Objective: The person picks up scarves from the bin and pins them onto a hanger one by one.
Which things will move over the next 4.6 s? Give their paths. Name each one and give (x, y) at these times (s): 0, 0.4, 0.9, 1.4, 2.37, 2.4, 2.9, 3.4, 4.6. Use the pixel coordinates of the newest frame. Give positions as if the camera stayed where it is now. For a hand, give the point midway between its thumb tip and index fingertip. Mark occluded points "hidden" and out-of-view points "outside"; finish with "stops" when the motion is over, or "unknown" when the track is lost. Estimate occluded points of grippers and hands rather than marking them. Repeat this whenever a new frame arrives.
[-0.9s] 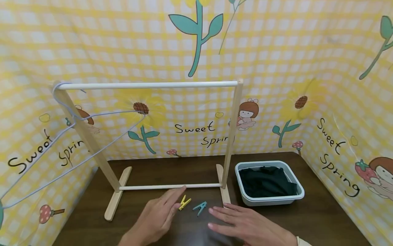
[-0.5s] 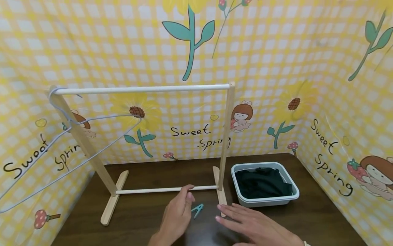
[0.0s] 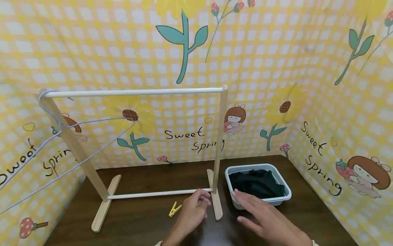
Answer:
dark green fringed scarf: (257, 184) (257, 184) (257, 184) (257, 184) (257, 184) (257, 184) (257, 184) (244, 182) (241, 184)
left hand: (201, 197) (213, 194) (220, 186) (225, 184) stops
right hand: (228, 205) (234, 197) (238, 195) (249, 183) (251, 176) (251, 176) (248, 182) (249, 182) (250, 189)

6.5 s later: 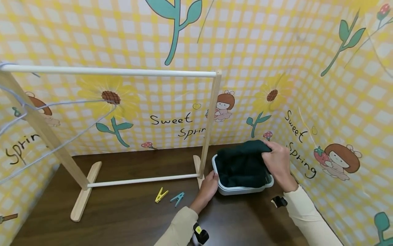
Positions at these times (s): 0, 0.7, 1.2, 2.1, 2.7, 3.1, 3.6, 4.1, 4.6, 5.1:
dark green fringed scarf: (243, 164) (247, 157) (250, 152) (253, 148) (255, 146) (256, 146) (257, 142) (260, 141) (264, 140) (267, 139)
left hand: (210, 170) (211, 173) (212, 174) (213, 175) (212, 177) (213, 175) (213, 178) stops
right hand: (257, 144) (271, 135) (278, 127) (285, 116) (289, 112) (293, 108) (300, 102) (305, 99) (313, 95) (320, 91)

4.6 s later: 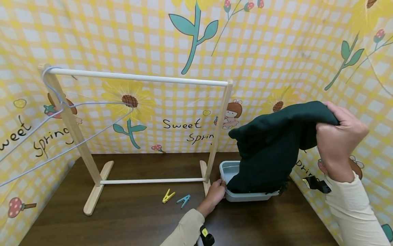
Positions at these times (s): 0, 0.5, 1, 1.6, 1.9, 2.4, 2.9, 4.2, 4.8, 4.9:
dark green fringed scarf: (270, 144) (273, 143) (274, 143) (277, 141) (278, 142) (275, 143) (268, 142) (249, 153) (237, 162) (234, 163)
left hand: (220, 182) (220, 183) (220, 182) (215, 182) (211, 181) (201, 178) (186, 180) (153, 178) (143, 174) (139, 172)
right hand: (316, 105) (322, 102) (322, 98) (333, 92) (332, 93) (328, 94) (317, 92) (291, 93) (273, 100) (270, 101)

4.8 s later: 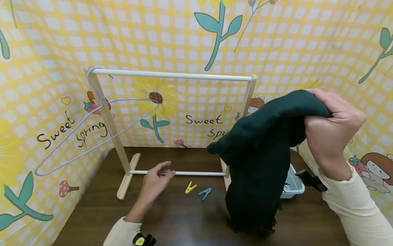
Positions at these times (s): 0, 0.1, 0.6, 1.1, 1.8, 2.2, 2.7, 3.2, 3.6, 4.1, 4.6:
dark green fringed scarf: (261, 156) (258, 156) (250, 159) (245, 164) (246, 166) (244, 169) (239, 171) stops
light blue wire hanger: (104, 120) (104, 120) (104, 120) (104, 120) (109, 121) (114, 121) (115, 119) (117, 119) (113, 115) (112, 113) (120, 118)
left hand: (168, 165) (164, 164) (137, 144) (88, 113) (99, 108) (107, 103) (112, 101) (119, 102) (115, 99) (113, 95) (120, 99)
right hand: (300, 94) (296, 95) (284, 99) (276, 106) (269, 110) (262, 112) (255, 117) (254, 120) (254, 121) (251, 121) (251, 120)

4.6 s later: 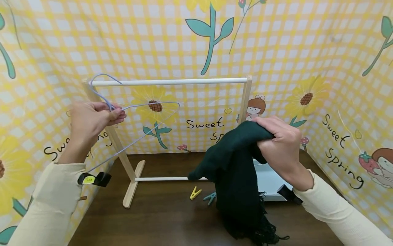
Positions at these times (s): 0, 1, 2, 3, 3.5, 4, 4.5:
dark green fringed scarf: (236, 176) (219, 171) (202, 167) (187, 169) (176, 163) (178, 165) (177, 173)
light blue wire hanger: (117, 128) (124, 136) (129, 139) (134, 140) (134, 128) (134, 128) (141, 136)
left hand: (117, 109) (125, 118) (131, 120) (137, 126) (133, 133) (132, 136) (141, 137)
right hand: (246, 122) (233, 113) (213, 106) (194, 104) (184, 97) (178, 95) (171, 107)

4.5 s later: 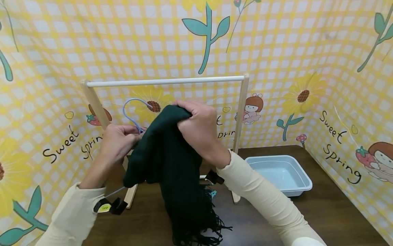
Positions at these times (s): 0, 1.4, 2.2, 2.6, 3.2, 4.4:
dark green fringed scarf: (176, 171) (170, 186) (167, 184) (170, 189) (168, 193) (166, 191)
light blue wire hanger: (140, 135) (145, 143) (148, 146) (153, 150) (151, 153) (149, 154)
left hand: (139, 136) (146, 132) (151, 136) (154, 141) (150, 144) (148, 142)
right hand: (169, 106) (162, 140) (160, 132) (165, 143) (155, 157) (173, 176)

